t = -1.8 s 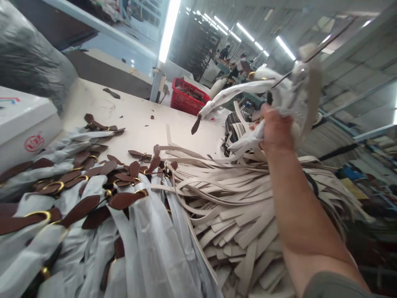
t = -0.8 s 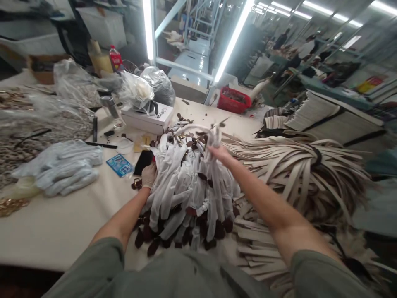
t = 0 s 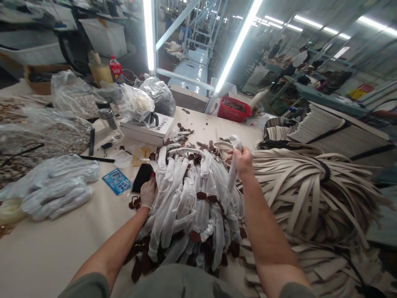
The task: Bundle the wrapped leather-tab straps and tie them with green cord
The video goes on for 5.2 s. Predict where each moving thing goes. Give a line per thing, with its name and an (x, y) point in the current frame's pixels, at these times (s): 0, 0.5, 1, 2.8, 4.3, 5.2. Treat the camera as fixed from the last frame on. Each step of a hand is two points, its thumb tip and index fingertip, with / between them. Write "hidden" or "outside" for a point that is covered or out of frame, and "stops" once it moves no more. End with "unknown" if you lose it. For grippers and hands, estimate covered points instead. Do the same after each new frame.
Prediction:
small bunch of white-wrapped straps: (228, 157) (208, 154) (219, 156) outside (170, 177) hidden
large bundle of white-wrapped leather-tab straps: (189, 203) (189, 203) (189, 203) (189, 203) (194, 195) (190, 193)
left hand: (157, 186)/(157, 178) (157, 186)/(157, 178) (157, 187)/(158, 178) (117, 239)/(114, 224) (166, 195)/(159, 184) (162, 197)/(159, 188)
right hand: (232, 147)/(231, 148) (209, 154)/(210, 153) (211, 142)/(209, 143) outside (215, 184)/(221, 175) (160, 200)/(162, 196)

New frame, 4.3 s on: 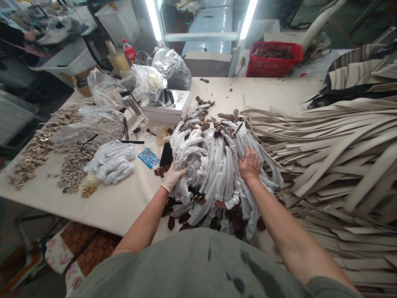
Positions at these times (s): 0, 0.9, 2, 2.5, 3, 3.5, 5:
small bunch of white-wrapped straps: (189, 153) hidden hidden (181, 127) (181, 127) (181, 127) (189, 113)
large bundle of white-wrapped leather-tab straps: (217, 170) (210, 167) (235, 149) (225, 160) (226, 162) (218, 166) (218, 153)
left hand: (188, 169)/(182, 161) (182, 170)/(181, 163) (243, 149)/(238, 140) (224, 153)/(233, 155) (225, 170)/(224, 160) (222, 199)/(221, 179) (187, 123)/(185, 120)
right hand: (240, 158)/(248, 148) (181, 173)/(184, 170) (240, 154)/(237, 157) (240, 156)/(235, 160) (244, 165)/(236, 174) (236, 143)/(237, 134) (198, 155)/(201, 158)

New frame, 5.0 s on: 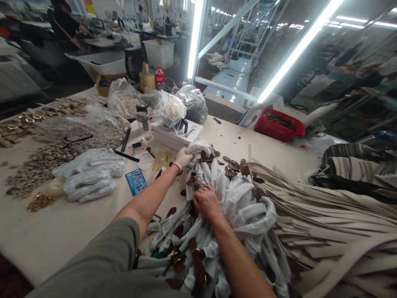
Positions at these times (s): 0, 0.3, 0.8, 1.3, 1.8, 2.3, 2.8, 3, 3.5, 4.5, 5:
small bunch of white-wrapped straps: (198, 150) (192, 146) (237, 178) hidden (238, 223) hidden hidden hidden hidden hidden hidden
large bundle of white-wrapped leather-tab straps: (226, 211) (226, 211) (226, 211) (226, 211) (216, 238) (216, 225) (208, 228) (201, 234) (212, 217) (210, 218) (219, 216)
left hand: (193, 157)/(191, 153) (191, 148)/(188, 143) (218, 175)/(223, 136) unknown
right hand: (194, 197)/(196, 202) (197, 191)/(196, 192) (312, 189)/(216, 146) unknown

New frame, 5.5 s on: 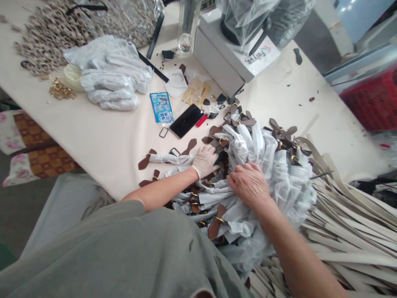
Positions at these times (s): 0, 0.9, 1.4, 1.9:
large bundle of white-wrapped leather-tab straps: (257, 186) (243, 197) (237, 204) (237, 204)
right hand: (229, 174)/(235, 182) (226, 173)/(227, 171) (192, 166)/(201, 169) (110, 239)/(113, 200)

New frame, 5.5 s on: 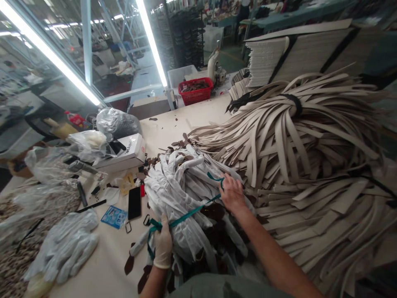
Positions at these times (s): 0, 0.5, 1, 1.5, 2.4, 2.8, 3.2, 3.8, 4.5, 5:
green cord: (185, 216) (175, 222) (177, 230) (177, 212) (183, 194) (181, 185) (172, 184) stops
right hand: (221, 183)/(221, 174) (197, 207)/(197, 206) (180, 192)/(180, 185) (170, 170)/(167, 161) (212, 179)/(211, 178) (203, 176)/(199, 176) (208, 173)/(214, 167) (212, 180)/(215, 179) (215, 184)/(220, 179) (220, 185)/(224, 186)

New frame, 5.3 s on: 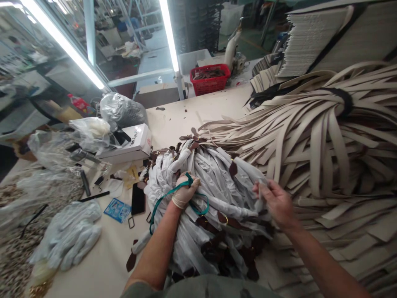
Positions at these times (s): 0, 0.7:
right hand: (255, 184)/(252, 186) (192, 168)/(190, 160)

